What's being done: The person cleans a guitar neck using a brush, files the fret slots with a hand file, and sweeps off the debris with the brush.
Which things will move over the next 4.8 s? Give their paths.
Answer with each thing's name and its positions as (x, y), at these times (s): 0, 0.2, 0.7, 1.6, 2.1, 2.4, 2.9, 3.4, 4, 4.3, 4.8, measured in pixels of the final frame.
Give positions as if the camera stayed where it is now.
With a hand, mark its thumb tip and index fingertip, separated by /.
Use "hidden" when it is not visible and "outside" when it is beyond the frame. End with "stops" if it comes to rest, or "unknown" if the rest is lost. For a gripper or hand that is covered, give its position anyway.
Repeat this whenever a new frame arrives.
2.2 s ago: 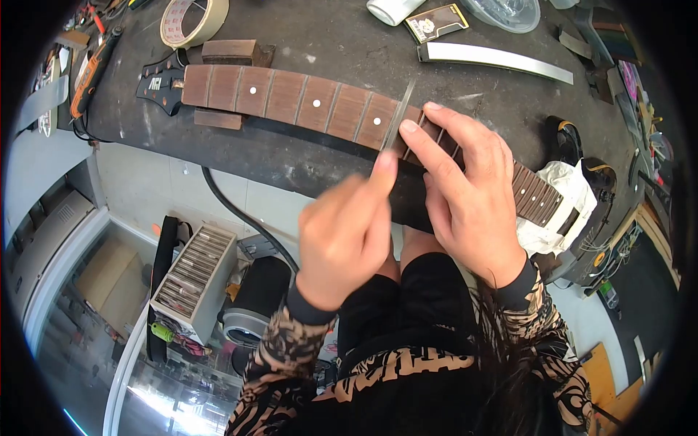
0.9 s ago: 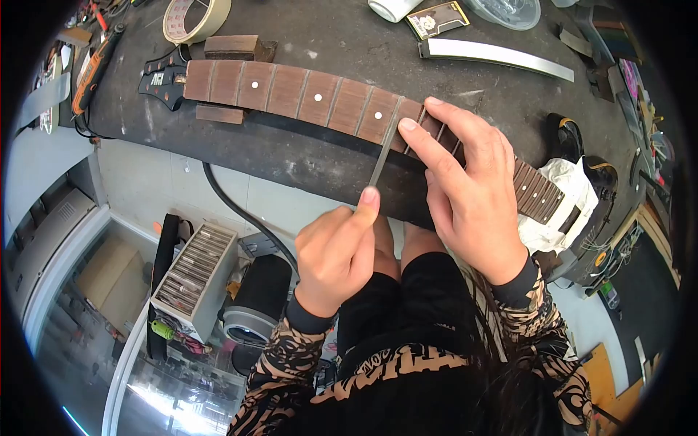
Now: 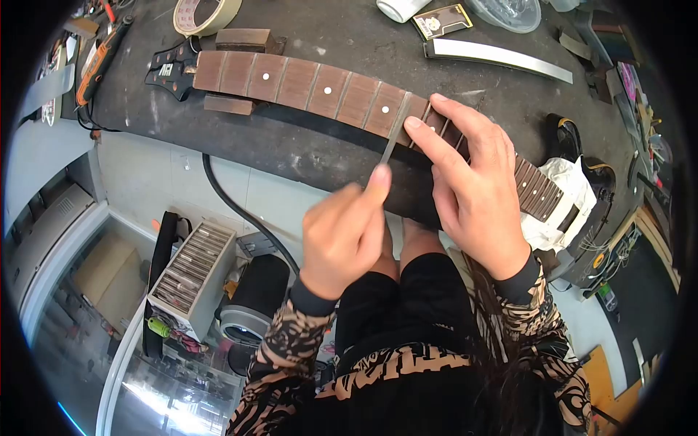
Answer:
thin metal hand file: (393, 138) (397, 131) (339, 184) (382, 138) (376, 154) (381, 143) (390, 124) (288, 113) (348, 113) (343, 121) (352, 84)
left hand: (370, 192)/(389, 159) (368, 187)/(389, 161) (328, 224)/(313, 191) (357, 191)/(365, 162) (356, 189)/(368, 169) (357, 194)/(372, 157) (364, 185)/(378, 149) (288, 160)/(270, 125) (330, 169)/(331, 130) (324, 176)/(328, 136) (332, 154)/(340, 107)
right hand: (453, 173)/(413, 125) (453, 174)/(414, 125) (452, 171)/(408, 127) (439, 177)/(402, 133) (446, 173)/(401, 130) (444, 176)/(401, 132) (443, 177)/(403, 131) (424, 170)/(379, 118) (408, 158)/(359, 112) (406, 159)/(354, 112) (470, 155)/(450, 126)

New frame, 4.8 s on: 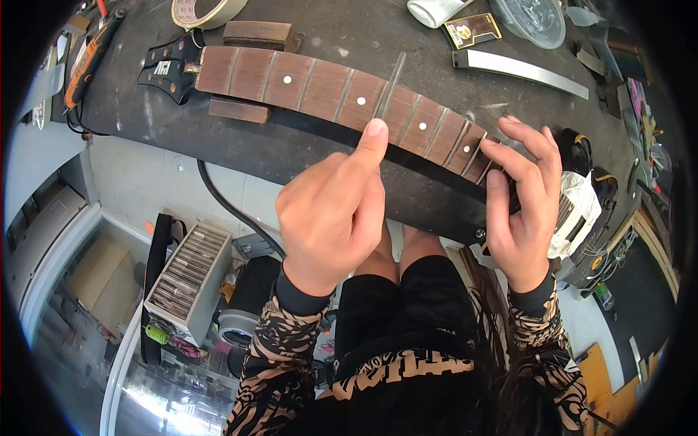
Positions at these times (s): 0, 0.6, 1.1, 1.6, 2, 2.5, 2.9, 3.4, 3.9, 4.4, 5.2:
thin metal hand file: (387, 96) (394, 175) (446, 143) (429, 172) (427, 177) (460, 122) (465, 118) (433, 172) (456, 127) (429, 178) (435, 165)
left hand: (359, 171)/(377, 123) (379, 222)/(372, 190) (416, 196)/(420, 166) (402, 216)/(424, 190) (403, 218)/(421, 201) (433, 178)/(449, 163) (437, 171)/(455, 160) (407, 221)/(424, 196) (420, 192)/(447, 155) (403, 218)/(423, 200) (404, 216)/(423, 199)
right hand: (499, 175)/(485, 148) (486, 192)/(469, 157) (483, 198)/(467, 159) (485, 190)/(468, 157) (488, 190)/(466, 154) (490, 195)/(466, 155) (490, 193)/(465, 153) (488, 192)/(467, 154) (481, 188)/(467, 155) (488, 190)/(469, 155) (487, 188)/(468, 156)

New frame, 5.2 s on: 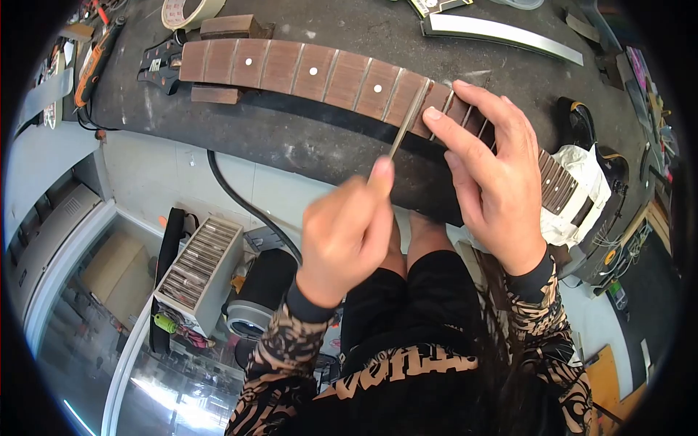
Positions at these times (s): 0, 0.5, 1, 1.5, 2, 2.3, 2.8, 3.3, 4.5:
thin metal hand file: (402, 131) (409, 117) (400, 138) (405, 127) (403, 131) (405, 116) (405, 125) (414, 114) (422, 114)
left hand: (374, 187)/(388, 165) (381, 180)/(394, 144) (375, 192)/(388, 157) (374, 186)/(388, 153) (371, 185)/(383, 165) (376, 177)/(387, 143) (376, 192)/(389, 155) (389, 176)/(374, 142) (395, 184)/(412, 139)
right hand: (467, 156)/(432, 116) (460, 154)/(433, 112) (466, 152)/(452, 104) (462, 151)/(448, 105) (460, 152)/(446, 106) (460, 153)/(446, 108) (461, 152)/(448, 105) (459, 157)/(451, 110) (464, 163)/(430, 118)

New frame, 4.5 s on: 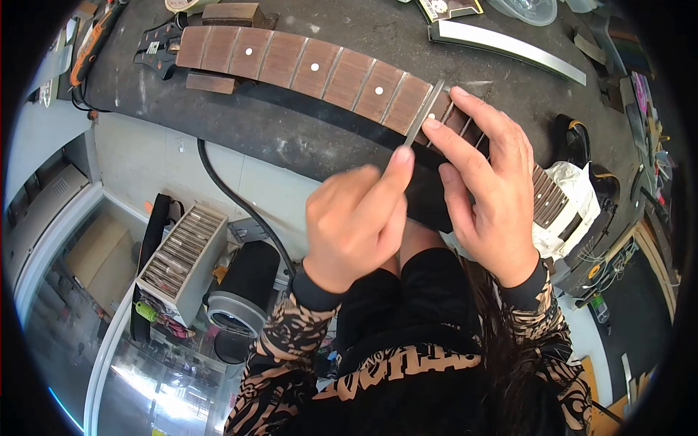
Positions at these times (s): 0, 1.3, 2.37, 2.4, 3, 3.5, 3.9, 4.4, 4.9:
thin metal hand file: (421, 120) (395, 185) (390, 181) (392, 178) (390, 177) (393, 168) (401, 157) (430, 101) (398, 161)
left hand: (388, 188)/(409, 145) (365, 218)/(383, 203) (362, 218)/(380, 203) (362, 217)/(381, 200) (361, 216)/(380, 200) (366, 202)/(385, 183) (373, 202)/(392, 181) (398, 165)/(425, 125) (374, 205)/(395, 171)

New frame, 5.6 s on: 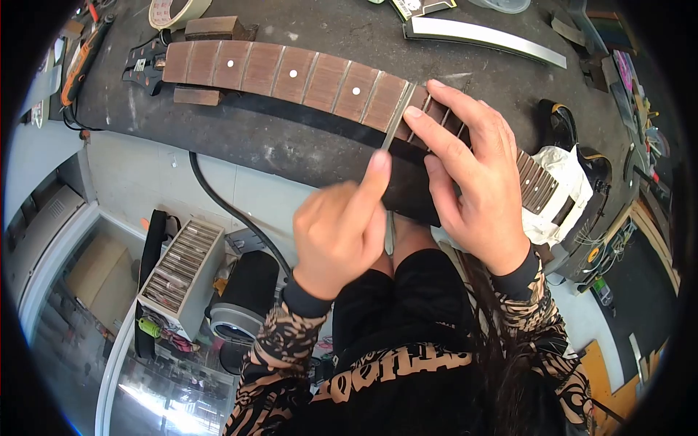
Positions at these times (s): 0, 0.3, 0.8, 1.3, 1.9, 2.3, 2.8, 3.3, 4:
thin metal hand file: (394, 128) (406, 100) (393, 131) (408, 94) (412, 84) (414, 81) (389, 143) (411, 87) (414, 82)
left hand: (364, 196)/(384, 153) (374, 178)/(393, 125) (369, 198)/(386, 153) (379, 172)/(399, 118) (382, 162)/(402, 111) (379, 154)/(403, 114) (368, 203)/(383, 155) (380, 170)/(400, 120) (380, 168)/(399, 116)

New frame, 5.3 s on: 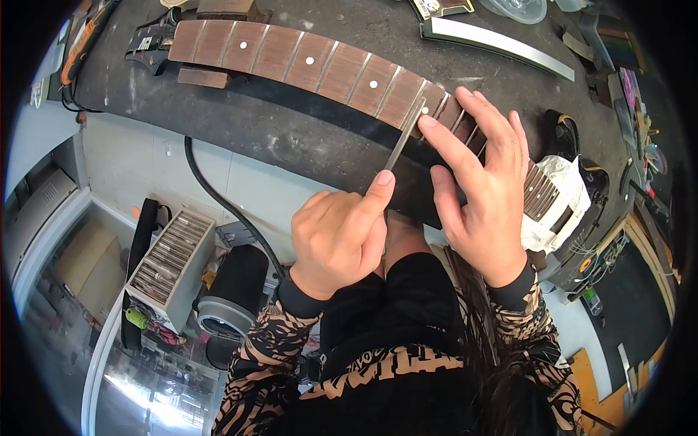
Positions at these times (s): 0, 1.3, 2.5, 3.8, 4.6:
thin metal hand file: (400, 144) (422, 98) (395, 147) (294, 279) (272, 370)
left hand: (371, 203)/(390, 164) (389, 170)/(413, 122) (366, 207)/(385, 168) (295, 310)/(283, 288) (286, 391)/(287, 376)
right hand: (453, 171)/(427, 123) (459, 169)/(425, 109) (459, 171)/(429, 112) (455, 179)/(452, 116) outside

